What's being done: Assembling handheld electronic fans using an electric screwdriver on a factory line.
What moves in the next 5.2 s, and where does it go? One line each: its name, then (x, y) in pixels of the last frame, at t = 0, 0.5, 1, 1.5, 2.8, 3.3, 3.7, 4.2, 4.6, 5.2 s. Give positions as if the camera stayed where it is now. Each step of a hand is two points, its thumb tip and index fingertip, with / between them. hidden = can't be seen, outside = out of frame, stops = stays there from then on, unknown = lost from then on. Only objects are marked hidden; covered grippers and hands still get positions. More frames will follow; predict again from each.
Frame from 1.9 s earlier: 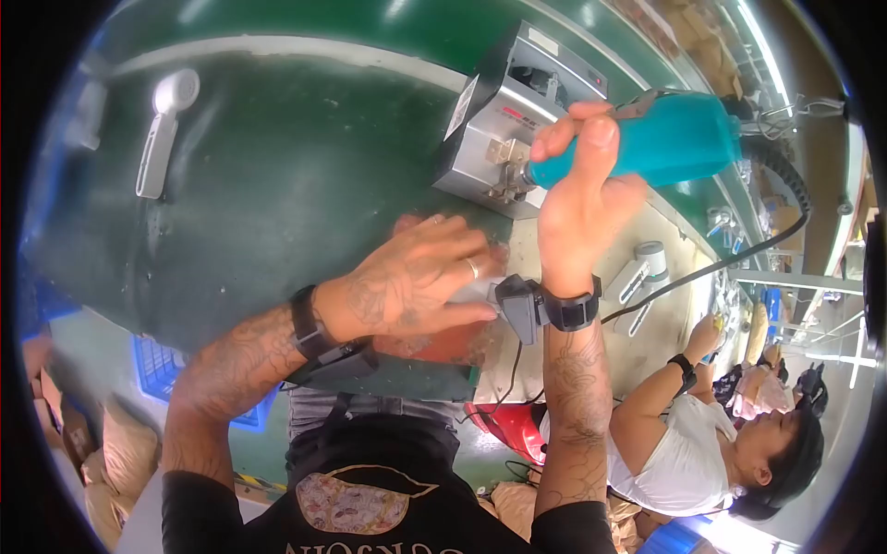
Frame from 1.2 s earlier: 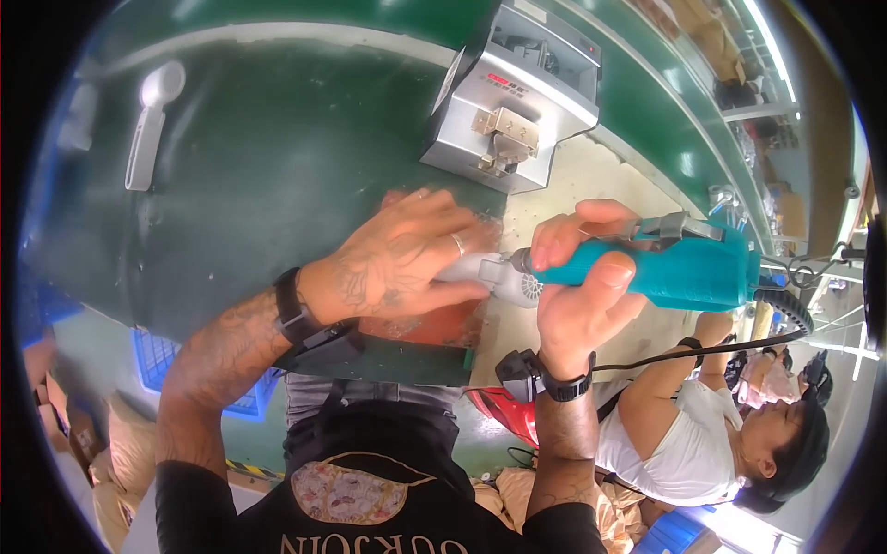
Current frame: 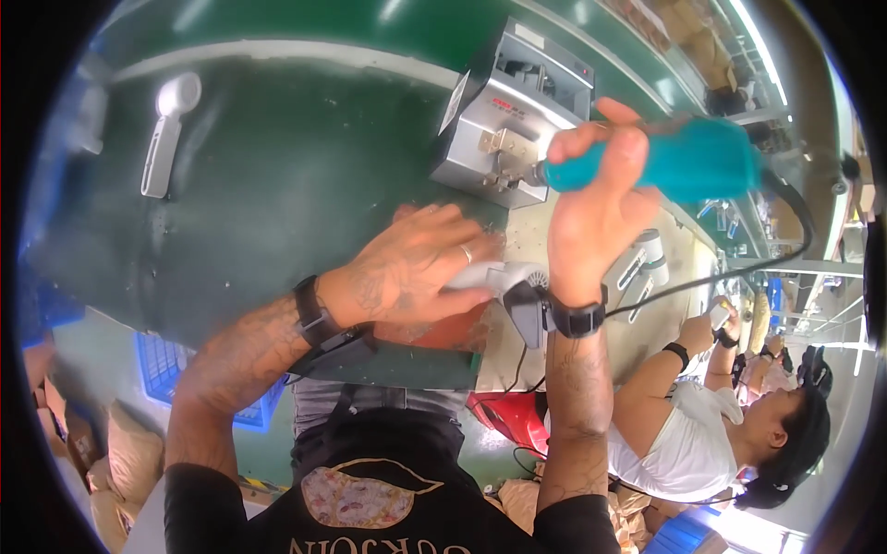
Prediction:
teal electric screwdriver: (654, 161) (636, 203) (634, 304) (627, 293) (608, 419) (637, 356) (658, 357) (644, 326) stops
white handheld fan: (488, 278) (487, 284) (487, 279) (487, 275) (218, 137) stops
white handheld fan: (636, 259) (636, 259) hidden hidden (635, 256) (591, 298) (522, 293) (505, 292) (510, 297) (511, 286)
left hand: (478, 293)/(492, 259) (473, 292)/(490, 254) (470, 287)/(487, 259) (466, 287)/(490, 257) (632, 270)/(624, 248) (531, 307)/(541, 280) (479, 308)/(489, 276) (484, 310)/(500, 277) (482, 316)/(485, 289) (487, 304)/(494, 273)
right hand: (629, 129)/(596, 109) (608, 182)/(569, 161) (617, 314)/(577, 244) (593, 290)/(562, 260) (576, 438)/(562, 371) (611, 352)/(594, 303) (658, 378)/(608, 287) (641, 340)/(593, 257) (635, 336)/(589, 254) (644, 336)/(591, 247)

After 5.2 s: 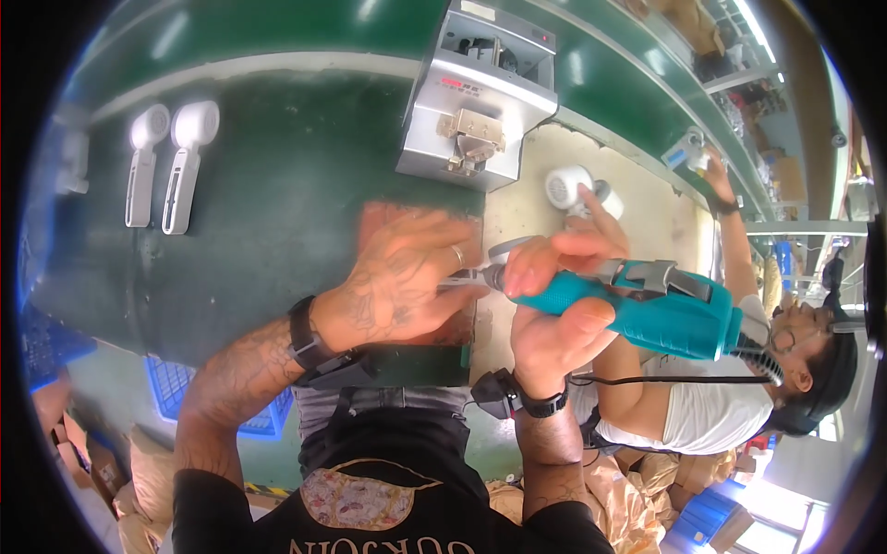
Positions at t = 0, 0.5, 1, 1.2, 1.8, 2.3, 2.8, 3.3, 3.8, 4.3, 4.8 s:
teal electric screwdriver: (626, 305) (612, 110) (612, 169) (624, 254) (611, 242) (624, 211) (582, 104) (623, 292) (608, 281) (611, 311) (639, 400)
white handheld fan: (474, 276) (463, 271) (469, 276) (472, 274) (471, 274) (469, 270) (461, 268) (468, 267) (471, 266) (457, 312) (216, 171)
left hand: (467, 294)/(470, 261) (459, 293)/(472, 247) (457, 290)/(470, 250) (459, 286)/(472, 240) (455, 285)/(472, 249) (456, 280)/(469, 244) (449, 276)/(474, 242) (448, 271)/(472, 238) (450, 275)/(469, 240) (433, 320)/(465, 294) (247, 203)/(241, 168)
right hand: (620, 323)/(561, 223) (570, 78)/(537, 71) (570, 143)/(532, 125) (595, 254)/(553, 188) (569, 240)/(541, 215) (586, 179)/(549, 151) (528, 82)/(504, 89) (613, 304)/(567, 229) (564, 283)/(537, 247) (567, 325)/(533, 271) (622, 427)/(582, 359)

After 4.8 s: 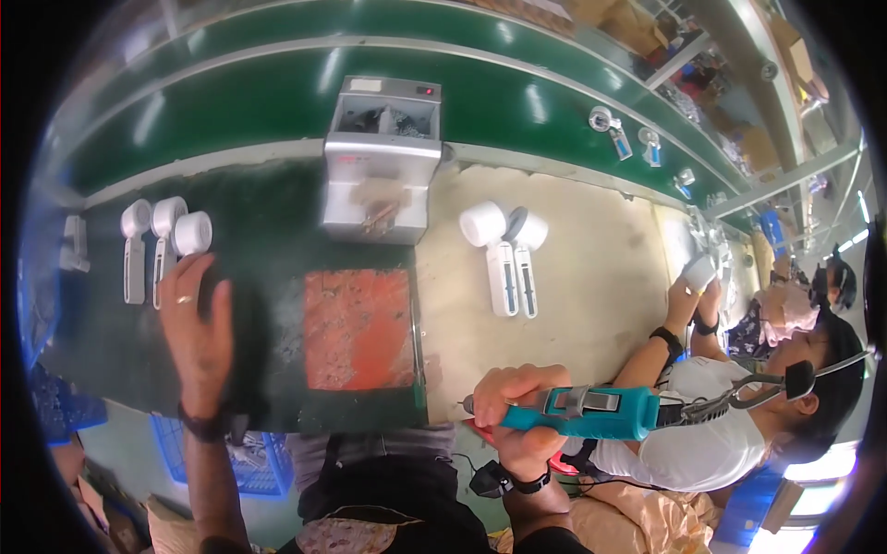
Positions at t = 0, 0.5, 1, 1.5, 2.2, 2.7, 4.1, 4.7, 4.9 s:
teal electric screwdriver: (575, 411) (550, 429) (556, 383) (535, 343) (522, 320) (528, 268) (469, 254) (455, 240) (459, 159)
white handheld fan: (493, 255) (490, 252) (416, 304) (405, 314) (398, 331) (405, 328) (392, 320) stops
left hand: (212, 281)/(203, 253) (513, 277)/(507, 233) (409, 332)/(427, 299) (394, 331)/(395, 306) (391, 343)/(389, 307) (395, 338)/(394, 299) (391, 338)/(393, 301) stops
right hand: (551, 441)/(511, 381) (509, 464)/(490, 389) (518, 414)/(500, 343) (525, 366)/(478, 307) (540, 346)/(470, 270) (533, 276)/(467, 212) (419, 268)/(420, 239) (412, 249)/(412, 237) (408, 146)/(404, 143)

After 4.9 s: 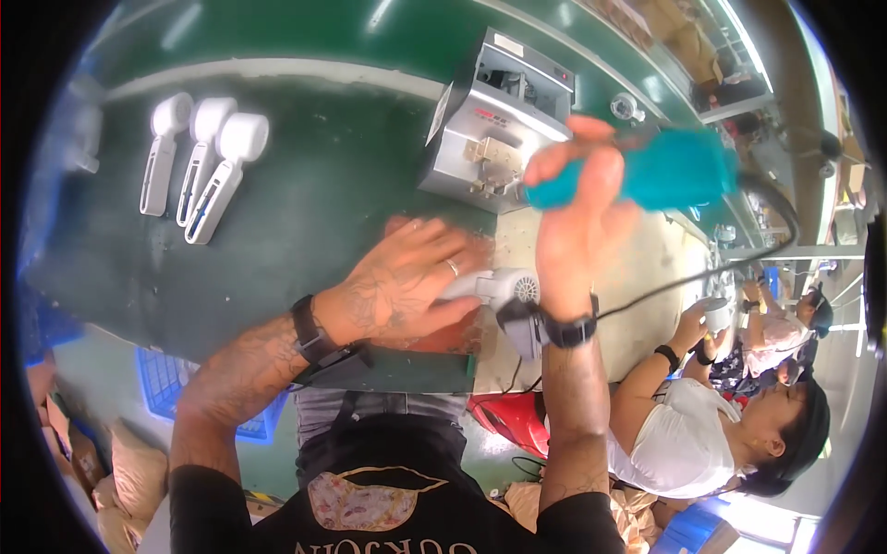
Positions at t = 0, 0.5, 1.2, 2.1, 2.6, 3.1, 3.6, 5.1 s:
teal electric screwdriver: (632, 175) (606, 189) (607, 303) (625, 414) (609, 402) (613, 400) (616, 406) (633, 319)
white handheld fan: (480, 287) (477, 288) (478, 285) (403, 278) (272, 179) (257, 170) (262, 175) (262, 175)
white handheld fan: (598, 250) (598, 250) (598, 250) (598, 250) (598, 250) (598, 250) (598, 250) (495, 301)
left hand: (463, 298)/(483, 263) (459, 294)/(480, 261) (459, 297)/(484, 257) (383, 299)/(380, 259) (268, 201)/(246, 174) (256, 192)/(236, 156) (505, 233)/(487, 208) (472, 315)/(479, 287)
right hand: (606, 148)/(567, 129) (560, 164)/(531, 160) (582, 316)/(546, 275) (628, 451)/(590, 385) (600, 431)/(553, 370) (591, 430)/(555, 373) (595, 434)/(557, 377) (638, 342)/(577, 254)

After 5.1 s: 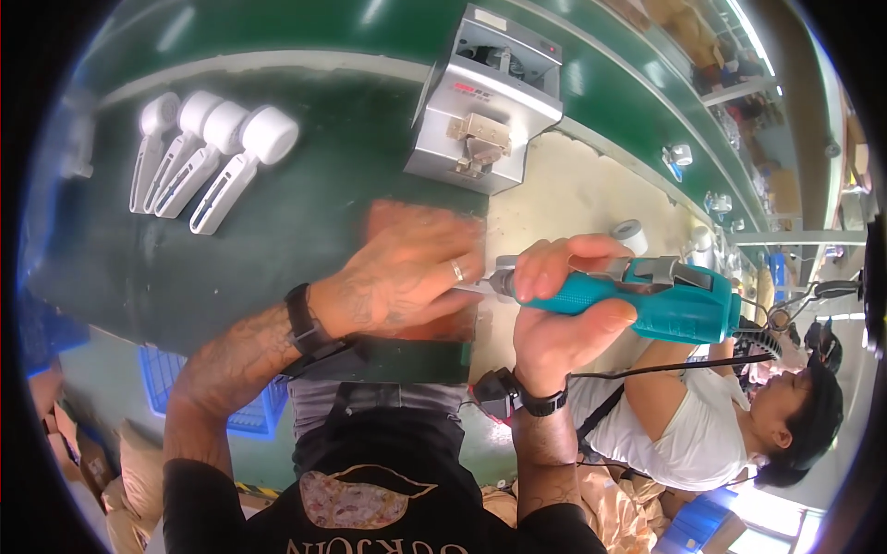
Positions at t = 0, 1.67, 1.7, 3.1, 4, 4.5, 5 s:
teal electric screwdriver: (631, 299) (580, 110) (576, 110) (628, 166) (616, 283) (617, 281) (533, 314)
white handheld fan: (482, 284) (458, 266) (456, 265) (468, 267) (468, 267) (476, 268) (474, 317)
left hand: (462, 300)/(467, 270) (461, 289)/(472, 246) (459, 288)/(471, 247) (455, 281)/(467, 244) (450, 281)/(467, 242) (470, 285)/(480, 246) (463, 309)/(463, 283)
right hand: (635, 325)/(567, 230) (545, 93)/(512, 93) (536, 96)/(505, 97) (585, 135)/(551, 118) (599, 293)/(553, 230) (591, 282)/(562, 262) (658, 312)/(590, 272)

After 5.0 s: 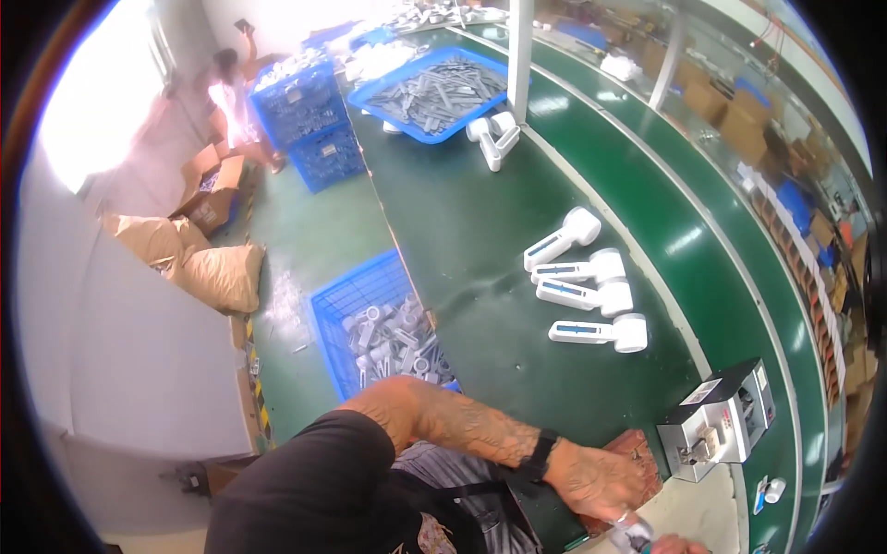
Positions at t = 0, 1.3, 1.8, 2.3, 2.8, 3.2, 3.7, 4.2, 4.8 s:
teal electric screwdriver: (649, 547) outside outside (763, 480) (744, 488) (725, 525) (721, 523) (742, 512) (751, 475)
white handheld fan: (624, 526) (610, 304) stops
white handheld fan: hidden outside (664, 517) (660, 494) (658, 490) (661, 490) (664, 491) (661, 493) (657, 488)
left hand: (608, 520)/(624, 508) outside/(688, 551) (628, 500)/(640, 490) (625, 505)/(654, 488) (624, 503)/(652, 487) unknown
right hand: outside/(689, 547) outside outside (764, 461)/(754, 444) (743, 469)/(733, 454) (722, 511)/(719, 488) (716, 508)/(705, 496) (743, 489)/(730, 473) (751, 457)/(738, 448)

